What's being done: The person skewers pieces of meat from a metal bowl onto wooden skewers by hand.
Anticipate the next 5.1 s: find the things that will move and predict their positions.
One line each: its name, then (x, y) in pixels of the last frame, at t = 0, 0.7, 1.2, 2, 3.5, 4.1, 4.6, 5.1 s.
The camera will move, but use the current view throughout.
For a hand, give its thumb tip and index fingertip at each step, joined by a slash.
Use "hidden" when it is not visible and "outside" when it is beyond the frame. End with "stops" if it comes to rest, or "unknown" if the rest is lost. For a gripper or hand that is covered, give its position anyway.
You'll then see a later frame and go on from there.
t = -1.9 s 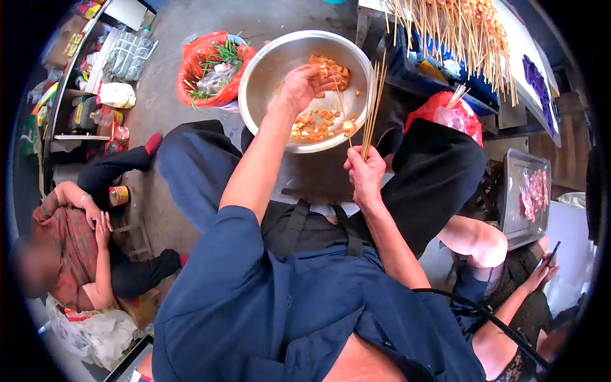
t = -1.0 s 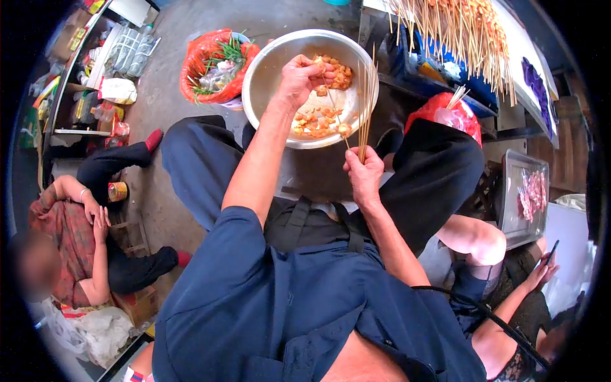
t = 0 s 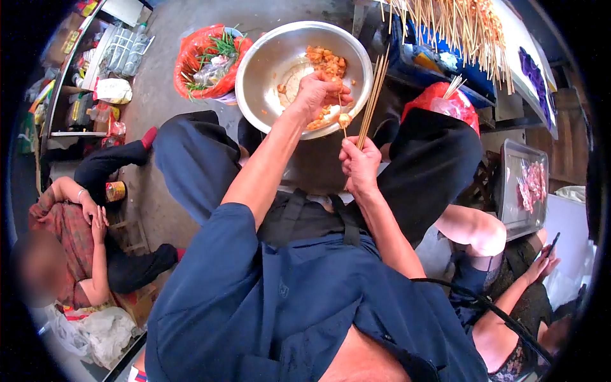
bunch of bare wooden skewers: (373, 102) (369, 95) (378, 100) (376, 102) (355, 103) stops
wooden skewer with meat: (342, 111) (346, 105) (351, 93) (349, 96) (327, 97) (329, 96) (325, 99) (324, 99)
marinated meat piece: (336, 85) (342, 86) (349, 83) (346, 88) (324, 92) (325, 91) (323, 95) (322, 96)
marinated meat piece: hidden hidden hidden (316, 88) (310, 59) (313, 56) (308, 60) (308, 55)
left hand: (340, 84)/(332, 82) (343, 80)/(340, 79) (314, 79)/(311, 75) (313, 95)/(310, 89) (304, 58)/(308, 53) (309, 57)/(311, 52) (304, 57)/(300, 56) (304, 53)/(305, 49)
right hand: (346, 140)/(347, 142) (348, 125)/(348, 128) (355, 134)/(354, 137) (353, 137)/(353, 141) (341, 143)/(341, 147) stops

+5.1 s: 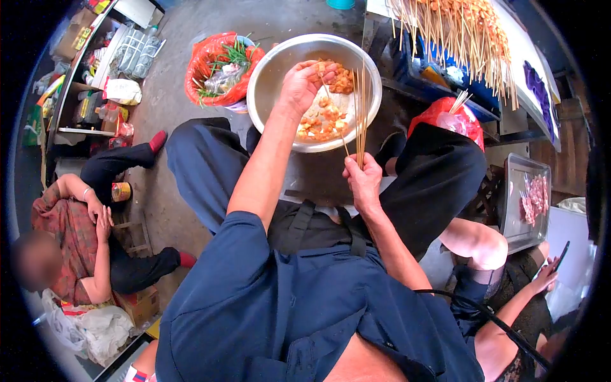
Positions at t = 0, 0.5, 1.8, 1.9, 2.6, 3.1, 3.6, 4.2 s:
bunch of bare wooden skewers: (361, 117) (360, 116) (368, 116) (370, 115) (384, 114) (384, 116) (365, 116) (359, 115)
wooden skewer with meat: (334, 113) (333, 112) (345, 117) (347, 115) (359, 108) (358, 109) (339, 110) (333, 111)
marinated meat piece: (332, 110) (332, 110) hidden hidden (357, 101) (356, 104) (338, 107) (331, 108)
marinated meat piece: (320, 68) (318, 68) (339, 92) (342, 92) (357, 87) (355, 90) (334, 95) (327, 97)
marinated meat piece: hidden hidden hidden hidden hidden (330, 103) (322, 76) (314, 67)
left hand: (316, 66)/(316, 62) (313, 65)/(311, 63) (340, 86)/(333, 80) (345, 87)/(337, 82) (323, 99)/(320, 96) (335, 102)/(334, 99) (318, 71)/(317, 70) (311, 62)/(310, 62)
right hand: (348, 158)/(348, 163) (349, 158)/(348, 163) (353, 156)/(352, 160) (355, 153)/(354, 157) (362, 149)/(362, 151) (362, 151)/(361, 154) (352, 156)/(351, 160) (349, 157)/(348, 161)

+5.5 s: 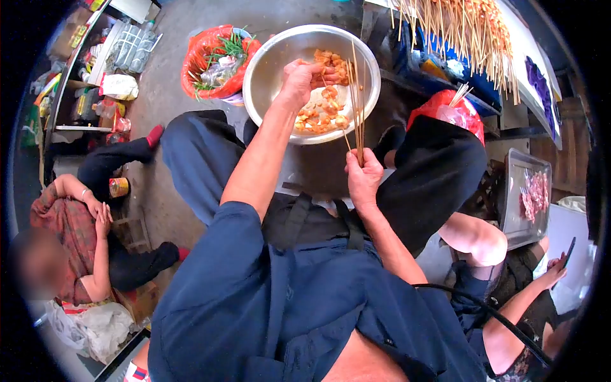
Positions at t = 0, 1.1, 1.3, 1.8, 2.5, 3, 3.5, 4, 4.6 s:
bunch of bare wooden skewers: (358, 111) (383, 89) (418, 66) hidden (529, 42) (372, 102) (384, 101) (381, 103) (370, 107)
wooden skewer with meat: (335, 109) (345, 79) (368, 38) hidden hidden hidden hidden hidden hidden
wooden skewer with meat: hidden hidden hidden hidden hidden (360, 101) (365, 98) (362, 122) (349, 106)
marinated meat piece: (333, 106) (344, 77) (365, 30) hidden hidden hidden hidden hidden hidden
marinated meat piece: (329, 94) (338, 63) (359, 12) hidden hidden hidden hidden hidden hidden
marinated meat piece: (321, 74) (330, 45) outside hidden hidden hidden hidden hidden hidden
marinated meat piece: hidden hidden hidden hidden hidden hidden hidden (321, 91) (322, 66)
left hand: (320, 65)/(319, 64) (297, 46)/(304, 47) (305, 48)/(310, 50) (316, 55)/(318, 56) (318, 63)/(318, 63) (314, 73)/(313, 72) (327, 77)/(327, 70) (320, 86)/(318, 83) (319, 61)/(324, 62)
right hand: (350, 153)/(350, 157) (360, 139)/(357, 138) (389, 119)/(386, 115) (530, 62)/(526, 58) (516, 79)/(505, 82) (368, 146)/(362, 152) (372, 144)/(369, 144) (369, 144)/(365, 146) (363, 146)/(360, 150)

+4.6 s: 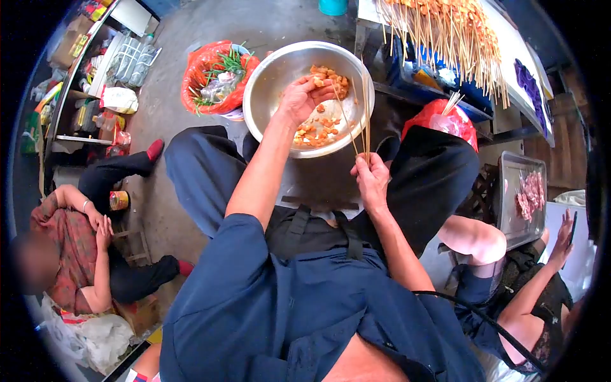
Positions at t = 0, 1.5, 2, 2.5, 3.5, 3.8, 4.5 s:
bunch of bare wooden skewers: (366, 120) (363, 118) (363, 118) (360, 120) (382, 101) (383, 119) hidden
wooden skewer with meat: (346, 120) (343, 122) (342, 122) (340, 126) (357, 105) (360, 123) hidden
marinated meat piece: (319, 82) (327, 82) (329, 83) (329, 90) (358, 110) (360, 131) hidden
left hand: (316, 77)/(321, 78) (325, 77)/(323, 75) (329, 80)/(331, 76) (329, 83)/(330, 81) (352, 103)/(349, 100) (316, 96)/(315, 93) (342, 96)/(341, 86)
right hand: (360, 158)/(357, 162) (358, 159)/(355, 162) (356, 160)/(353, 163) (352, 163)/(349, 166) (360, 135)/(359, 136) (363, 153)/(361, 155) unknown

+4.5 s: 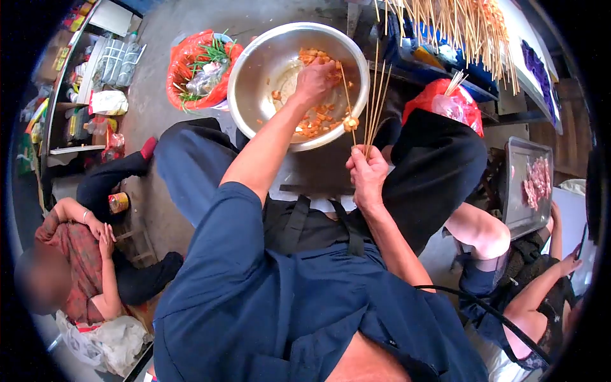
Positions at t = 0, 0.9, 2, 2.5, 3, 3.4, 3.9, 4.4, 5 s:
bunch of bare wooden skewers: hidden hidden (361, 114) (367, 109) (371, 94) (376, 101) (375, 109) (362, 111) (349, 112)
wooden skewer with meat: hidden hidden (335, 116) (339, 120) (345, 111) (349, 96) (349, 101) (337, 109) (320, 106)
marinated meat piece: hidden hidden (340, 132) (342, 132) (345, 110) (350, 101) (351, 108) (338, 113) (325, 117)
marinated meat piece: (333, 67) (318, 69) (321, 76) (335, 100) (342, 92) (347, 85) (348, 91) (332, 97) (319, 102)
marinated meat piece: hidden hidden hidden hidden hidden hidden hidden (303, 78) (298, 62)
left hand: (334, 79)/(333, 69) (315, 67)/(318, 64) (322, 71)/(318, 68) (336, 89)/(327, 86) (344, 87)/(336, 86) (309, 83)/(306, 82) (312, 100)/(311, 94) (303, 71)/(304, 74) (294, 59)/(296, 57)

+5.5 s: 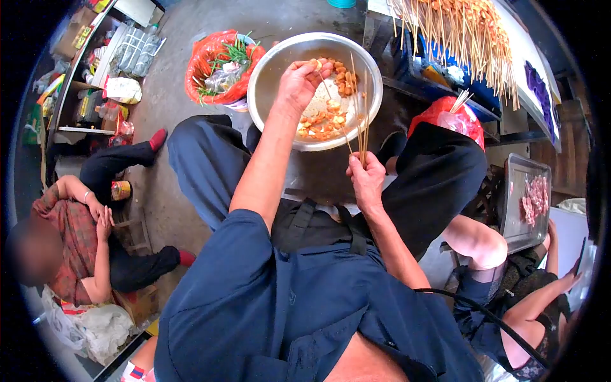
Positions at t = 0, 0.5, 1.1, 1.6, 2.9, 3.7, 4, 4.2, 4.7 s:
bunch of bare wooden skewers: (362, 117) (362, 119) (362, 117) (374, 111) (376, 117) (364, 116) (366, 116) (369, 116) (374, 119)
wooden skewer with meat: (335, 111) (335, 112) (343, 119) (347, 111) (350, 112) (338, 114) (342, 110) (346, 110) (349, 111)
marinated meat piece: (339, 120) (339, 123) (343, 123) (347, 111) (351, 117) (340, 121) (344, 120) (348, 119) (350, 118)
marinated meat piece: (333, 106) (334, 109) (340, 103) (345, 98) (348, 103) (336, 108) (340, 106) (344, 105) (347, 103)
marinated meat piece: (315, 65) (320, 74) (335, 95) (343, 86) (346, 92) (332, 97) (336, 95) (342, 93) (344, 91)
marinated meat piece: hidden hidden hidden hidden (329, 73) (318, 62) (324, 68) (331, 69) (337, 76)
left hand: (313, 62)/(313, 62) (318, 68)/(313, 68) (338, 87)/(331, 86) (340, 81)/(336, 80) (326, 72)/(327, 67) (314, 59)/(320, 52) (323, 69)/(327, 61) (330, 70)/(335, 66) (332, 73)/(336, 67)
right hand: (353, 157)/(350, 161) (353, 159)/(350, 162) (353, 158)/(351, 161) (356, 147)/(354, 149) (361, 154)/(357, 156) (354, 158)/(351, 162) (355, 158)/(352, 160) stops

